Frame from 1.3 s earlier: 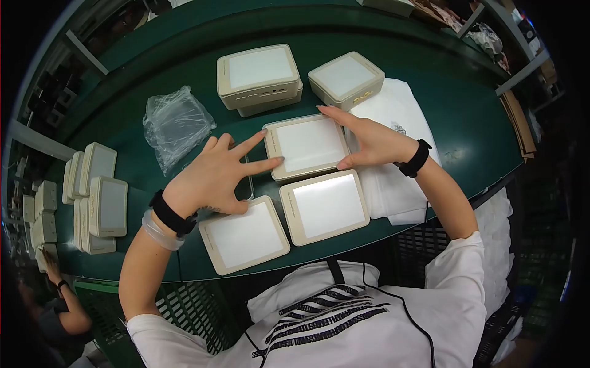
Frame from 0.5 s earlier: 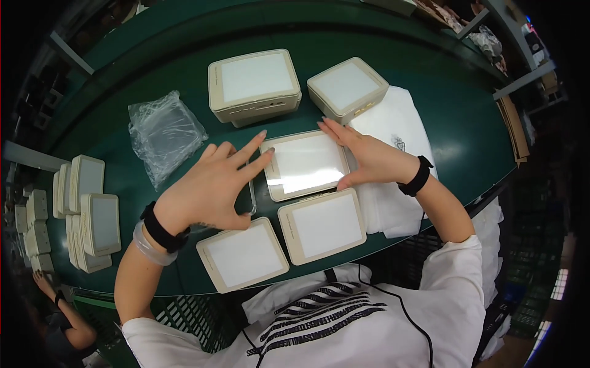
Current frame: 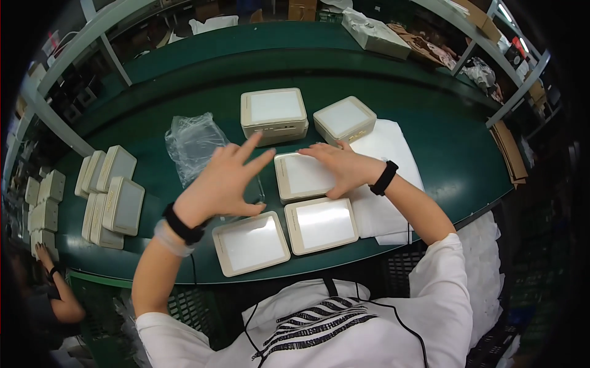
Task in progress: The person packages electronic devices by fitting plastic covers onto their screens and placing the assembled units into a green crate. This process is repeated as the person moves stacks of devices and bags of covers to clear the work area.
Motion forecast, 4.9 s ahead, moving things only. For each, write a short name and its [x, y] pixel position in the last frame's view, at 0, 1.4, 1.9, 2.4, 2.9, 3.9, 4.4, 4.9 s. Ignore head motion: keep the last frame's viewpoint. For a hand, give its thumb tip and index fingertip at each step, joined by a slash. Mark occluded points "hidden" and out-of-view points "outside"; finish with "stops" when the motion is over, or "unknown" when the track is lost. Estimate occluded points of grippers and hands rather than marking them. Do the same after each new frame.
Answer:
cream device with white screen: [305, 176] [269, 95] stops
clear plastic screen cover: [305, 173] [269, 87] stops
clear plastic screen cover: [242, 189] [187, 241] [294, 243] [326, 222] [325, 224] [322, 227] [333, 200] [277, 197]
left hand: [255, 206]/[267, 151] [176, 293]/[136, 217] [224, 272]/[251, 193] [297, 258]/[294, 195] [292, 257]/[298, 204] [292, 264]/[298, 207] [294, 247]/[297, 174] [263, 270]/[208, 196]
right hand: [331, 195]/[303, 151] [293, 171]/[254, 101] [343, 267]/[343, 232] [352, 206]/[347, 200] [358, 240]/[356, 190] [354, 251]/[352, 178] [368, 235]/[400, 144] [336, 210]/[353, 127]

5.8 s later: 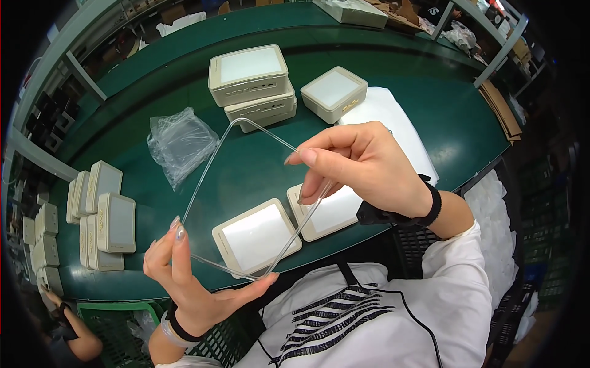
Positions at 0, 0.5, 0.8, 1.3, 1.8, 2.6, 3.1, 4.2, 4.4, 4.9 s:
clear plastic screen cover: [253, 198] [255, 200] [256, 202] [243, 221] hidden hidden hidden hidden hidden hidden
clear plastic screen cover: hidden hidden hidden hidden hidden hidden hidden [268, 223] [244, 226] [284, 175]
clear plastic screen cover: hidden hidden hidden hidden hidden hidden hidden [266, 229] [242, 232] [277, 182]
clear plastic bag: [182, 144] [182, 144] [182, 144] [182, 144] [182, 144] [188, 131] [182, 137] [269, 256] [239, 246] [98, 326]
left hand: [262, 275]/[182, 231] [269, 274]/[183, 219] [264, 268]/[190, 223] [214, 298]/[190, 193] [249, 238]/[245, 212] [217, 137]/[183, 131] [208, 160]/[184, 143] [247, 304]/[251, 268] [227, 291]/[224, 262] [97, 345]/[97, 347]
right hand: [308, 154]/[294, 165] [313, 150]/[297, 162] [297, 170]/[291, 147] [311, 204]/[277, 187] outside unknown

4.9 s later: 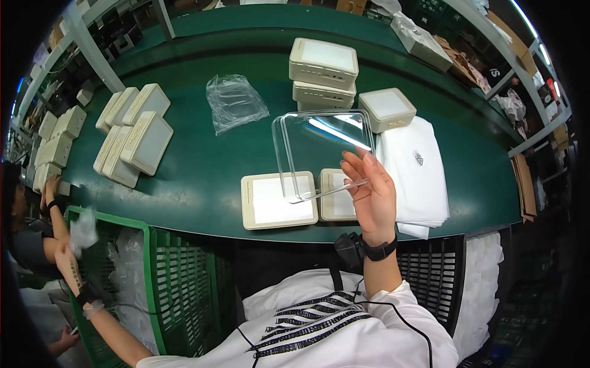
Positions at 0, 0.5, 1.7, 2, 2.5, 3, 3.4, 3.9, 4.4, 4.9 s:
clear plastic screen cover: [327, 154] [290, 175] [333, 199] [323, 191] [307, 179] hidden hidden hidden hidden hidden
clear plastic screen cover: [320, 157] [283, 180] [259, 276] [244, 271] [255, 250] [234, 203] [235, 193] [239, 151] [245, 158] [258, 168]
left hand: [73, 246]/[72, 249] [208, 254]/[149, 162] [247, 341]/[253, 218] [214, 332]/[243, 208] [246, 267]/[249, 188] [173, 185]/[221, 174] [156, 186]/[211, 173] [176, 200]/[195, 172] [182, 205]/[202, 174] [211, 205]/[210, 174]
right hand: [367, 157]/[354, 145] [337, 175]/[329, 157] [384, 199]/[369, 190] [372, 200]/[359, 190] [349, 201]/[330, 199] unknown

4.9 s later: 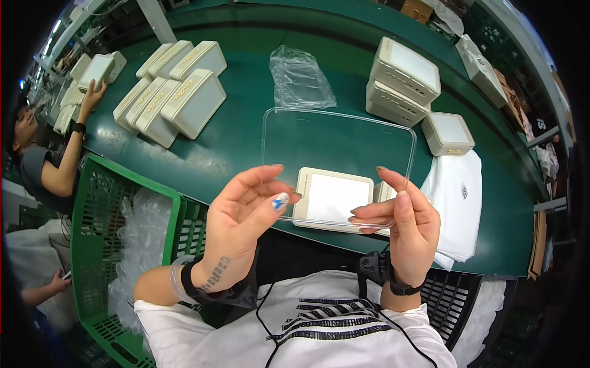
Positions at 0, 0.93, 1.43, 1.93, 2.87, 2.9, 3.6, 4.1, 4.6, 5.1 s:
clear plastic screen cover: [336, 167] [314, 187] [315, 197] [316, 200] [313, 204] [313, 205] [316, 207] [316, 209] [318, 210] [319, 204]
left hand: [272, 197]/[274, 158] [233, 141]/[250, 120] [255, 154]/[276, 149] [252, 156]/[274, 152] [258, 161]/[276, 155] [258, 162]/[276, 156] [275, 160]/[292, 159] [279, 158]/[297, 155] [278, 161]/[298, 159] [275, 158]/[297, 160]
right hand: [406, 188]/[379, 168] [380, 197]/[357, 181] [367, 172]/[349, 162] [379, 164]/[363, 152] [352, 181]/[353, 149] [351, 184]/[354, 149] [369, 178]/[375, 139] [363, 173]/[373, 137] [367, 174]/[379, 139] [392, 168]/[400, 146]

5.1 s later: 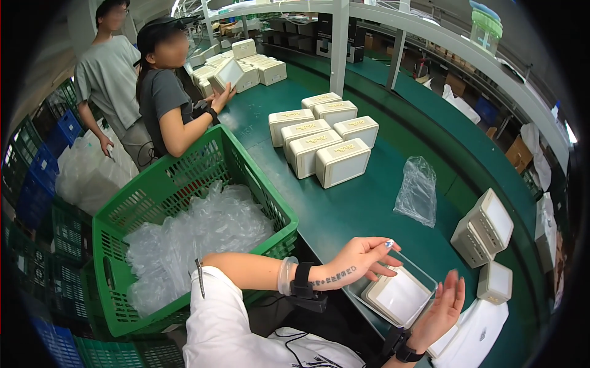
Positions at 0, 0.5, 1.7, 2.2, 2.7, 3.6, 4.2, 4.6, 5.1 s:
left hand: [389, 242]/[397, 251] [388, 234]/[396, 246] [374, 258]/[383, 236] [356, 306]/[396, 257] unknown
right hand: [451, 288]/[461, 276] [379, 321]/[424, 279] [390, 327]/[439, 285] [389, 332]/[436, 288] [389, 337]/[437, 289] [386, 329]/[438, 294] [391, 336]/[434, 296] [394, 334]/[434, 290] [400, 334]/[432, 291]

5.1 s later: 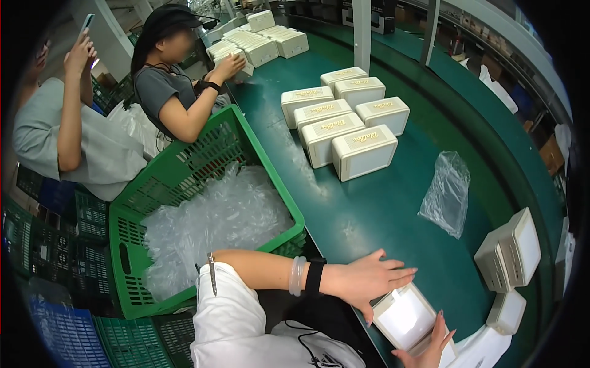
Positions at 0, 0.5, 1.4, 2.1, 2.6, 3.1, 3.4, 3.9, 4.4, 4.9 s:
cream device with white screen: [405, 316] [405, 316] [404, 316] [384, 312] [383, 314] [419, 313] [541, 238] [541, 237] [538, 232] [552, 263]
clear plastic screen cover: [406, 316] [404, 312] [405, 316] [381, 314] [380, 315] [419, 314] [546, 237] [547, 235] [544, 229] [557, 259]
left hand: [361, 322]/[410, 275] [360, 329]/[405, 283] [369, 317]/[408, 273] [377, 257]/[386, 263] [382, 257]/[392, 262] [378, 294]/[397, 274] [385, 295]/[391, 296] [384, 298]/[387, 296] [380, 303]/[383, 298] [366, 303]/[371, 298]

